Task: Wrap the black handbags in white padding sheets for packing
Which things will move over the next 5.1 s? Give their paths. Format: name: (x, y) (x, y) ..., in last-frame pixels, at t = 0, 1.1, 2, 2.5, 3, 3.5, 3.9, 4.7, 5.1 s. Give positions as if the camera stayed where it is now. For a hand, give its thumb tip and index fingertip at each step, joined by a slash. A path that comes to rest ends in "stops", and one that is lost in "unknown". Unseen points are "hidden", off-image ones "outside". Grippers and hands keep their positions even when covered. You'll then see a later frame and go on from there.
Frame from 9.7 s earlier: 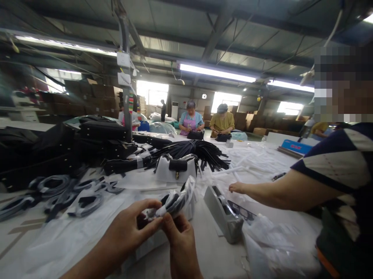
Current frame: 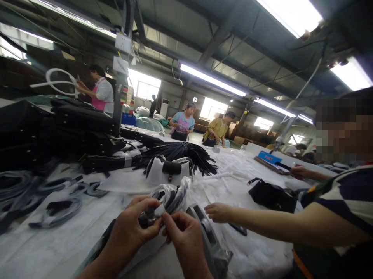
black handbag with white padding and coiled strap: (149, 242) (164, 241) (166, 232) (168, 240) (172, 239) (166, 231) (156, 222) (153, 221) (148, 221)
right hand: (163, 213)/(162, 227) (171, 223)/(166, 218) (171, 226)/(167, 214) (170, 224)/(165, 219) (181, 216)/(173, 206) (182, 207)/(174, 203) (186, 188)/(189, 171) (169, 188)/(170, 162) (154, 171)/(151, 164)

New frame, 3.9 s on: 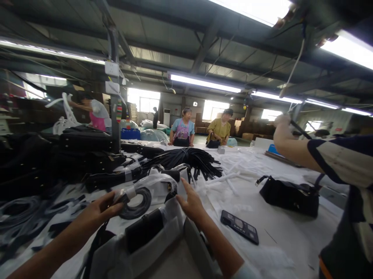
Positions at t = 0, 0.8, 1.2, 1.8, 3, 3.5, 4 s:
black handbag with white padding and coiled strap: (143, 236) (136, 236) (132, 237) (137, 234) (142, 229) (141, 225) (125, 180)
left hand: (126, 199)/(128, 193) (126, 197)/(129, 181) (103, 196)/(109, 180) (102, 233)/(110, 217) unknown
right hand: (178, 196)/(180, 178) (154, 199)/(154, 172) (138, 183)/(136, 176) (146, 172)/(145, 169) (147, 204)/(147, 189) unknown

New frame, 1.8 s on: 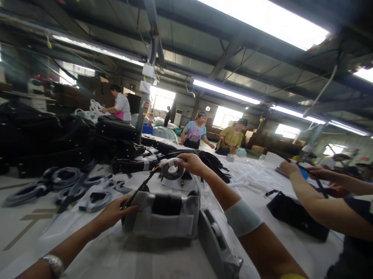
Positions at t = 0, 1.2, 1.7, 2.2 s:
black handbag with white padding and coiled strap: (165, 212) (172, 207) (168, 205) (150, 168)
right hand: (176, 164)/(174, 161) (177, 189)/(176, 178) unknown

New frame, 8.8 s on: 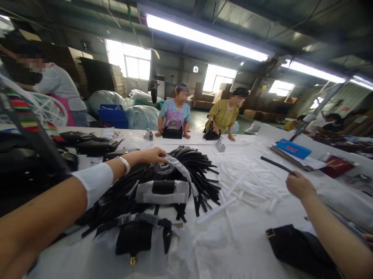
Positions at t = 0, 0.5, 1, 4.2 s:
black handbag with gold clasp and white padding: (137, 240) (137, 240) (135, 238) outside
left hand: (168, 161)/(166, 160) (142, 180)/(141, 178) (115, 238)/(115, 227) outside
right hand: (218, 245)/(211, 257) (163, 265)/(172, 241) (157, 232)/(165, 218) outside

